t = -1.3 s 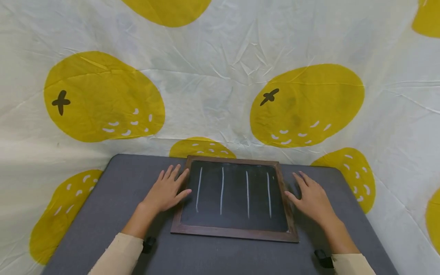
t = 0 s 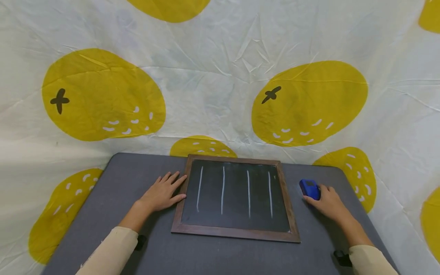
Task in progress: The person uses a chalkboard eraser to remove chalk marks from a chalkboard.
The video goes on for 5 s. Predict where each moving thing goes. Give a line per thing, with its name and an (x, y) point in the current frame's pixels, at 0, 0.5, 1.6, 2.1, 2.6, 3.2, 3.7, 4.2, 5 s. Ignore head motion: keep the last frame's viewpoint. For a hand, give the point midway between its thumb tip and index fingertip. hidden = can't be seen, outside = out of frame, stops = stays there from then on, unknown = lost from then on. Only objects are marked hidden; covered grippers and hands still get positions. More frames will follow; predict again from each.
blue chalkboard eraser: (311, 192) (311, 192) (310, 192) (308, 188) (298, 184) (279, 190) (274, 206) (271, 214) (271, 212)
right hand: (318, 192) (318, 193) (318, 194) (315, 190) (303, 185) (285, 190) (279, 206) (275, 215) (275, 212)

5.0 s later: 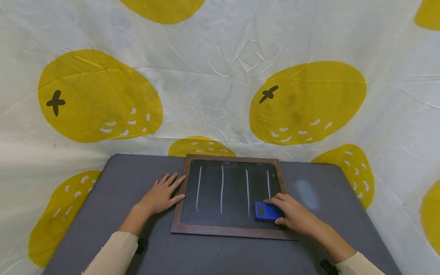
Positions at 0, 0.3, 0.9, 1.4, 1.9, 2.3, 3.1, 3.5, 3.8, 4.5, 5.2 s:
blue chalkboard eraser: (269, 212) (268, 207) (266, 192) (263, 175) (261, 165) (261, 165) (261, 167) (262, 173) (263, 182) (268, 207) (269, 215)
right hand: (274, 212) (273, 208) (271, 193) (269, 176) (267, 166) (267, 164) (266, 167) (268, 174) (269, 182) (274, 207) (275, 216)

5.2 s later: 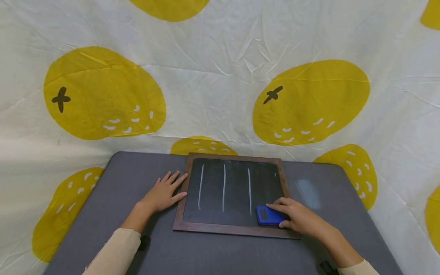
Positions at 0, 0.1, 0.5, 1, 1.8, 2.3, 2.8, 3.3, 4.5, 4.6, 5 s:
blue chalkboard eraser: (272, 215) (272, 215) (271, 213) (269, 197) (263, 170) (263, 167) (263, 166) (263, 172) (270, 216) stops
right hand: (277, 216) (277, 216) (277, 212) (274, 197) (269, 171) (268, 167) (268, 166) (269, 173) (275, 218) stops

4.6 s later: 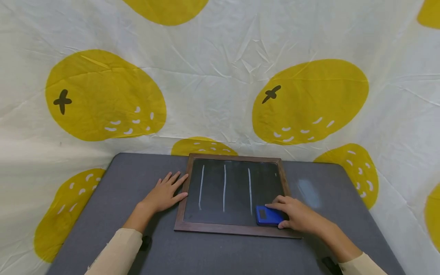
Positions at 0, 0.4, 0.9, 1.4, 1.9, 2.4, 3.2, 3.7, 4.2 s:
blue chalkboard eraser: (271, 216) (270, 215) (264, 215) (253, 214) (249, 207) (244, 193) (244, 170) (243, 164) (244, 164)
right hand: (276, 217) (275, 218) (269, 218) (257, 215) (252, 210) (249, 194) (250, 171) (249, 166) (249, 166)

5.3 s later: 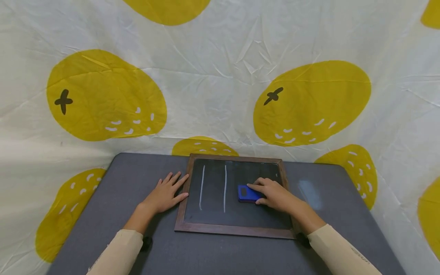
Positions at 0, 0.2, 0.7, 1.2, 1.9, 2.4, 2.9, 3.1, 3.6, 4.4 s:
blue chalkboard eraser: (251, 193) (252, 203) (250, 218) (248, 212) (244, 190) (242, 171) (241, 166) (241, 166) (242, 165) (242, 187)
right hand: (256, 195) (256, 205) (254, 220) (252, 213) (249, 190) (247, 172) (247, 166) (247, 166) (247, 165) (247, 188)

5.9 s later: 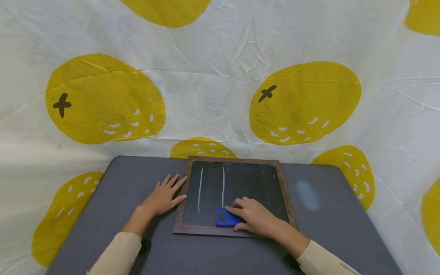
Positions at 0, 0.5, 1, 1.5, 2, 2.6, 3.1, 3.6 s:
blue chalkboard eraser: (230, 218) (221, 213) (218, 201) (219, 187) (221, 171) (223, 170) (227, 179) (229, 203)
right hand: (233, 220) (224, 215) (220, 202) (223, 187) (227, 172) (228, 170) (233, 179) (234, 203)

